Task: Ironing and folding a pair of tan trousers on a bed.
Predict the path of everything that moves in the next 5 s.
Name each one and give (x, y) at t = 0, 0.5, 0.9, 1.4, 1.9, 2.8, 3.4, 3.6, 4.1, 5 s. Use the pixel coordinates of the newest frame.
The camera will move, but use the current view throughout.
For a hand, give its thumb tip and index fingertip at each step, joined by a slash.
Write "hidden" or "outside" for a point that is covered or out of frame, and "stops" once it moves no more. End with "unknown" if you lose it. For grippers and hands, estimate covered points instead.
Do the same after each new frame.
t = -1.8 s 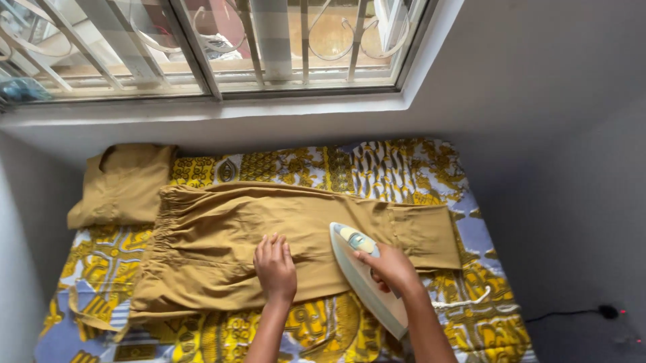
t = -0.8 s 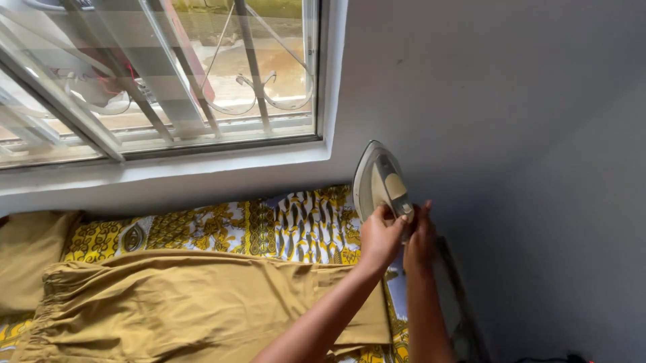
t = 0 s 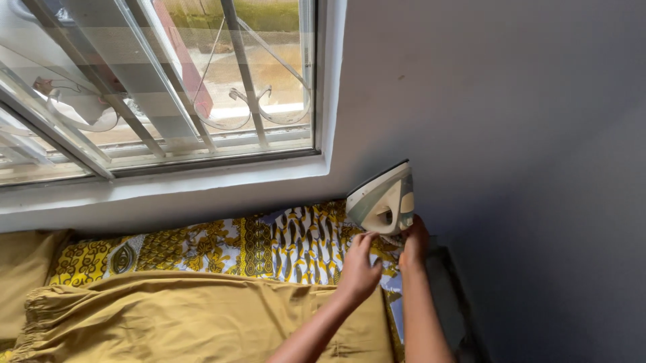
white and grey-green steam iron: (385, 202) (388, 218) (388, 218) (388, 218) (388, 218) (388, 218) (388, 218) (388, 218) (388, 218) (395, 220)
tan trousers: (197, 325) (201, 351) (199, 347) (253, 339) (270, 340) (245, 343) (251, 336) (260, 337) (286, 330) (275, 341)
left hand: (378, 260)/(376, 234) outside/(329, 341) outside/(334, 350) outside/(362, 348) (386, 351)/(380, 331) (305, 328)/(332, 324) (323, 346)/(319, 334) (329, 354)/(323, 341) (354, 352)/(340, 333) (361, 339)/(358, 305)
right hand: (414, 218)/(408, 213) (385, 311)/(394, 304) (369, 335)/(384, 319) (430, 332)/(434, 318) (439, 332)/(450, 324) (323, 341)/(333, 321) (378, 335)/(389, 329) (372, 332)/(384, 335) (400, 315)/(416, 305) (400, 244)/(426, 229)

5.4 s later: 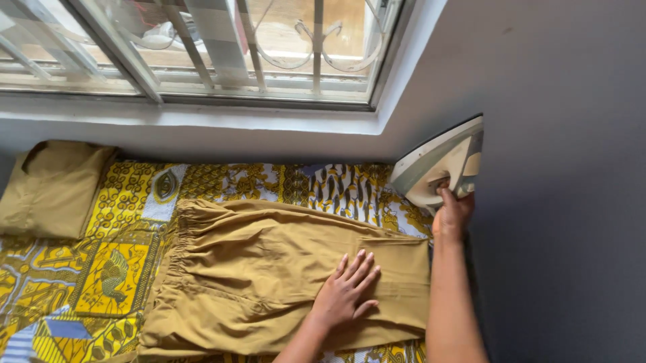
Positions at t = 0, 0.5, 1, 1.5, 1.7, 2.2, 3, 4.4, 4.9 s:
white and grey-green steam iron: (441, 167) (371, 208) (233, 286) (226, 275) (221, 261) (197, 258) (236, 265) (223, 260) (240, 225)
tan trousers: (293, 274) (293, 274) (293, 274) (293, 274) (293, 274) (296, 284) (301, 285) (288, 284) (282, 277)
left hand: (379, 302)/(377, 265) (301, 258)/(300, 249) (214, 241)/(213, 220) (191, 249)/(205, 221) (183, 250)/(193, 229) (172, 241)/(163, 218) (177, 238)/(176, 230) (189, 234)/(175, 230) (183, 236)/(183, 216)
right hand: (439, 189)/(457, 174) (393, 210)/(398, 193) (248, 267)/(263, 254) (242, 260)/(261, 241) (236, 245)/(259, 225) (214, 251)/(233, 231) (258, 261)/(269, 232) (258, 264)/(270, 245) (283, 234)/(295, 210)

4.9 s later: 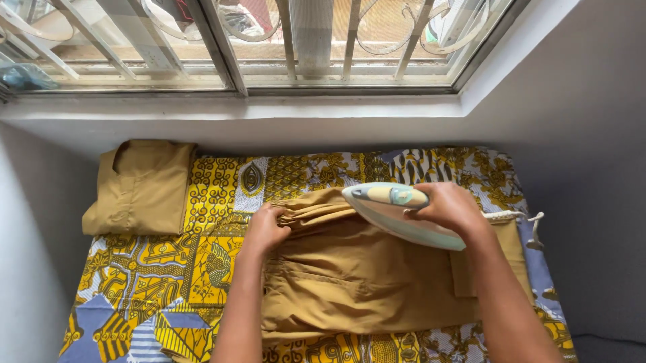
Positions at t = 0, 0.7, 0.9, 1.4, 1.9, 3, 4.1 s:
white and grey-green steam iron: (406, 213) (466, 151) (466, 152) (479, 155) (470, 158) stops
left hand: (286, 228)/(283, 209) (300, 220)/(296, 204) (346, 199)/(342, 182) (415, 210)/(412, 195) (335, 222)/(330, 204) (279, 213)/(274, 216) (282, 222)/(277, 217)
right hand: (407, 222)/(411, 199) (464, 170)/(478, 152) (465, 175)/(483, 155) (467, 182)/(482, 165) (358, 229)/(360, 211) (307, 238)/(297, 223) (312, 213)/(312, 197)

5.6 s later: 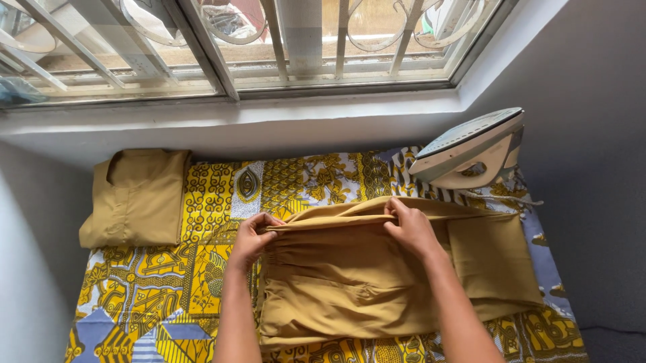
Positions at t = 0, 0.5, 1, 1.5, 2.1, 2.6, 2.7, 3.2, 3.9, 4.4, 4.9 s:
tan trousers: (394, 270) (395, 270) (393, 270) (395, 272) (395, 270) (403, 271) (399, 269) (395, 276) (399, 283) (400, 272) (400, 262)
left hand: (276, 235)/(277, 228) (277, 235)/(279, 227) (275, 240)/(276, 232) (273, 240)/(274, 232) (285, 216)/(278, 214) (272, 230)/(264, 225) (268, 242)/(260, 240) (280, 307)/(271, 302) (274, 282)/(271, 273) (274, 263)/(276, 264) (272, 270)/(276, 265)
right hand: (387, 224)/(392, 212) (382, 237)/(385, 224) (384, 229)/(378, 215) (389, 225)/(391, 223) (396, 209)/(398, 202) (388, 229)/(387, 217) (377, 244)/(375, 232) (305, 350)/(303, 329) (324, 301)/(329, 295) (296, 314)/(310, 304) (302, 299)/(314, 293)

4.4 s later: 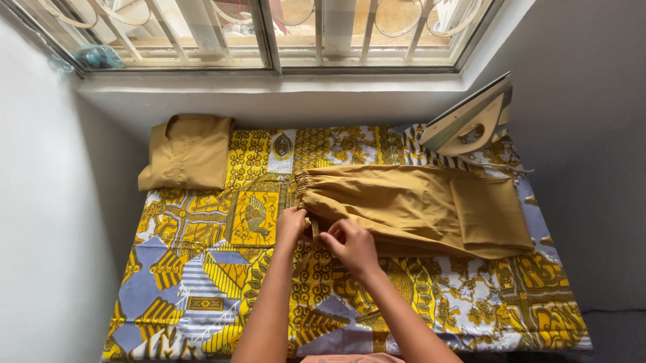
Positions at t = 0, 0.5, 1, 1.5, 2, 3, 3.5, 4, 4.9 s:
left hand: (303, 211)/(304, 214) (302, 217)/(304, 214) (303, 224)/(308, 212) (297, 229)/(301, 223) (292, 226)/(299, 219) (293, 239)/(301, 236) (307, 241)/(300, 230) (298, 233)/(293, 229) (315, 219)/(298, 210)
right hand: (327, 233)/(338, 227) (327, 238)/(337, 236) (391, 247)/(389, 246) (358, 250)/(364, 242) (330, 249)/(330, 240) (312, 256)/(307, 236) (316, 262)/(312, 249) (361, 235)/(369, 218) (374, 235)/(383, 218)

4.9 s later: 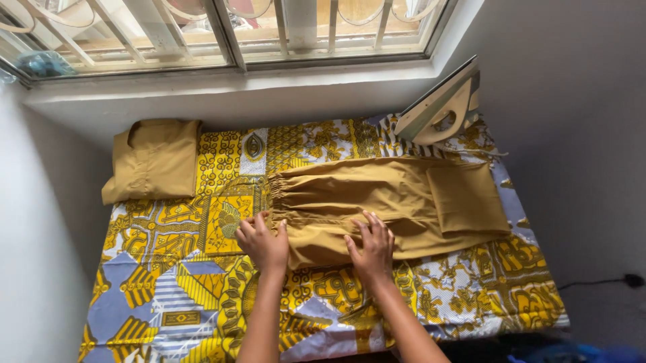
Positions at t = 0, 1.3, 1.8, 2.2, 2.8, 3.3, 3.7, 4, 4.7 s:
white and grey-green steam iron: (442, 109) (451, 106) (428, 178) (406, 225) (421, 234) (441, 238) (356, 229) (340, 229) (363, 217)
tan trousers: (385, 210) (385, 210) (385, 210) (385, 210) (385, 210) (385, 210) (391, 199) (387, 204) (389, 195)
left hand: (285, 224)/(266, 216) (364, 167)/(359, 165) (314, 191)/(312, 189) (338, 236)/(322, 211) (315, 232)/(318, 212) (315, 231)/(312, 210) (276, 221)/(275, 209) (277, 238)/(269, 231) (277, 220)/(260, 216)
right hand: (345, 237)/(354, 219) (458, 127)/(466, 112) (431, 180)/(428, 163) (407, 225)/(409, 205) (412, 246)/(406, 219) (434, 249)/(426, 223) (334, 241)/(349, 219) (314, 228)/(331, 210) (341, 219)/(353, 197)

